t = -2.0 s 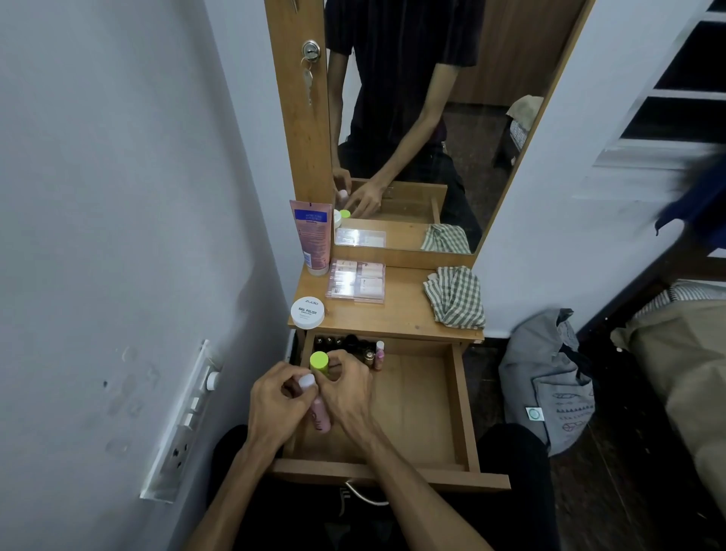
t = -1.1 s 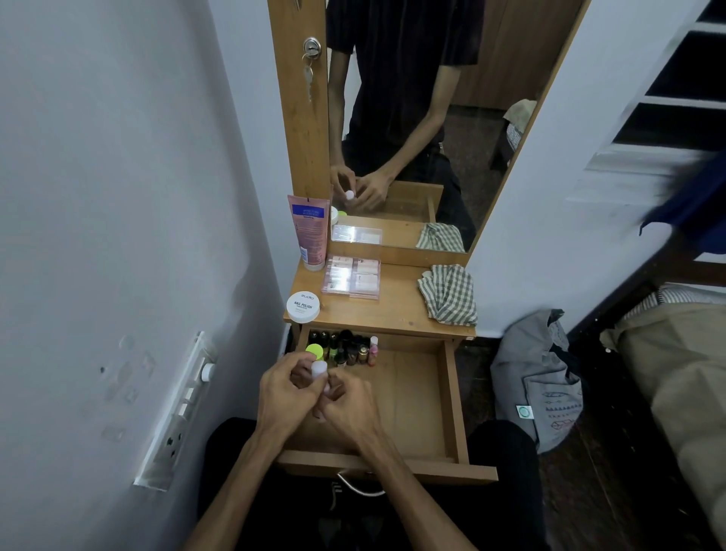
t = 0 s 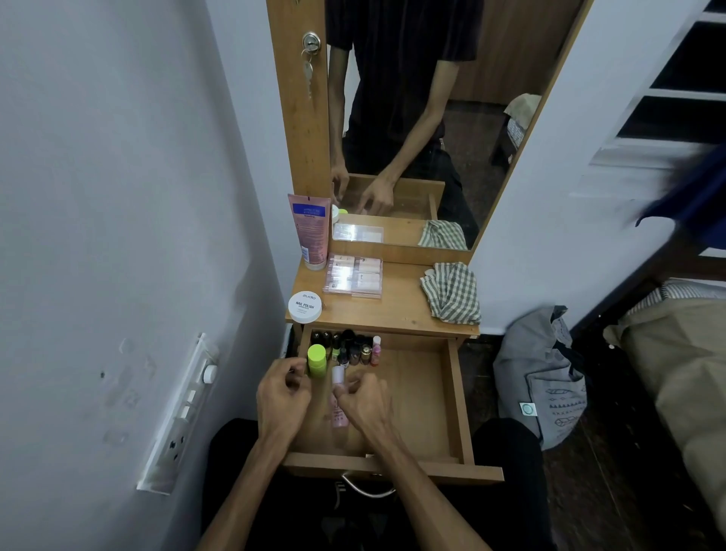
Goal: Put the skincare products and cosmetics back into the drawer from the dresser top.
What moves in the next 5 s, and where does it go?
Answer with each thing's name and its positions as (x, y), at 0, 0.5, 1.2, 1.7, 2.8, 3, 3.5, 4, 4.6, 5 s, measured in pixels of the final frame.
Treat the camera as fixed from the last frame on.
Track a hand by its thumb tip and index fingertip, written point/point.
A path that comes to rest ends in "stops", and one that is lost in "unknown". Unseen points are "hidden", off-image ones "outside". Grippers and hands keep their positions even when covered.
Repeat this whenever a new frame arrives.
round white jar: (305, 307) (305, 307) (306, 305) (300, 325) (325, 406) stops
pink lotion tube with blue label: (312, 231) (312, 231) (310, 229) (326, 230) (368, 395) (372, 394) (379, 396) (379, 390) (390, 437) (397, 437)
left hand: (304, 381)/(308, 366) (302, 329)/(294, 313) (310, 320)/(306, 296) (315, 339)/(300, 308) (333, 410)/(331, 376) (331, 411)/(330, 378) (332, 413)/(328, 387) (329, 418)/(326, 390) (327, 425)/(329, 385) (338, 421)/(337, 389)
right hand: (339, 383)/(346, 394) (337, 314)/(334, 314) (313, 221)/(320, 224) (336, 213)/(341, 217) (377, 362)/(375, 365) (380, 362)/(378, 364) (381, 362)/(375, 366) (377, 375)/(368, 369) (382, 434)/(377, 418) (377, 414)/(376, 401)

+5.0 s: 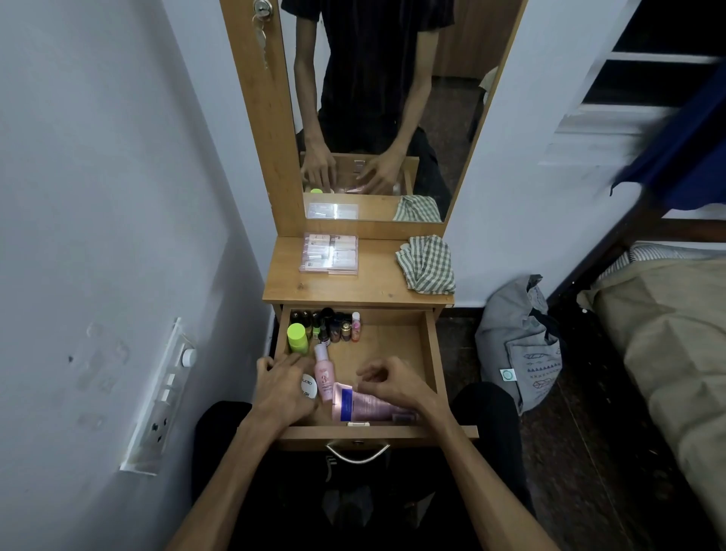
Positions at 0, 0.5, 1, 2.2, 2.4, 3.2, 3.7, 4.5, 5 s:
clear plastic cosmetics case: (330, 253) (330, 253) (331, 252) (359, 307) (373, 328) (397, 348) (395, 343) stops
left hand: (320, 394)/(319, 364) (299, 289)/(304, 288) (320, 264)/(313, 251) (336, 323)/(327, 308) (352, 344)/(343, 328) (375, 364)/(375, 356) (374, 365)/(373, 352) (381, 367)/(377, 351) (388, 368)/(382, 352)
right hand: (358, 385)/(358, 374) (358, 281)/(353, 281) (353, 259)/(353, 264) (387, 315)/(392, 312) (402, 336)/(406, 331) (407, 365)/(409, 348) (389, 353)/(399, 347) (391, 362)/(416, 348) (391, 359)/(399, 353)

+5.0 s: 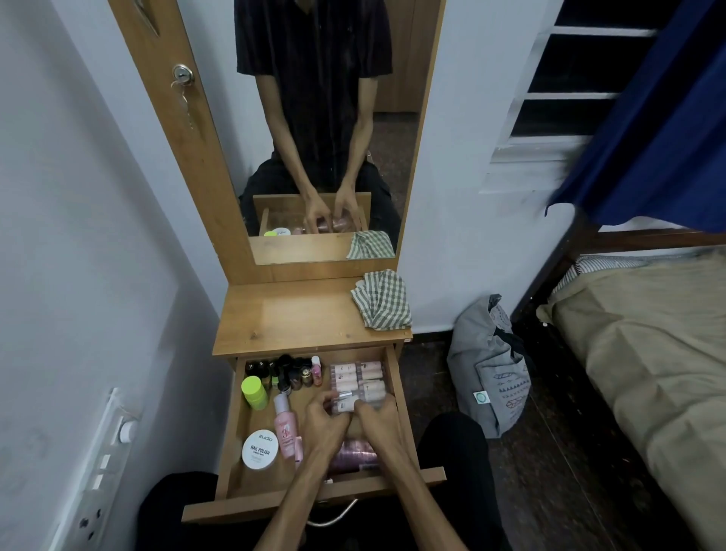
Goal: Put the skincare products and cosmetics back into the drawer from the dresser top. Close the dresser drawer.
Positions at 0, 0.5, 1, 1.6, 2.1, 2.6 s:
wooden dresser drawer: (316, 429) (316, 429) (316, 429) (318, 429) (317, 397) (317, 364)
left hand: (351, 412)/(344, 395) (310, 434)/(316, 419) (251, 473)/(253, 461) (223, 516)/(209, 497) (232, 464)/(203, 451) (238, 397)/(230, 413)
right hand: (353, 403)/(362, 394) (366, 433)/(360, 426) (383, 462)/(377, 461) (416, 479)/(430, 461) (406, 439)/(437, 424) (397, 377)/(407, 395)

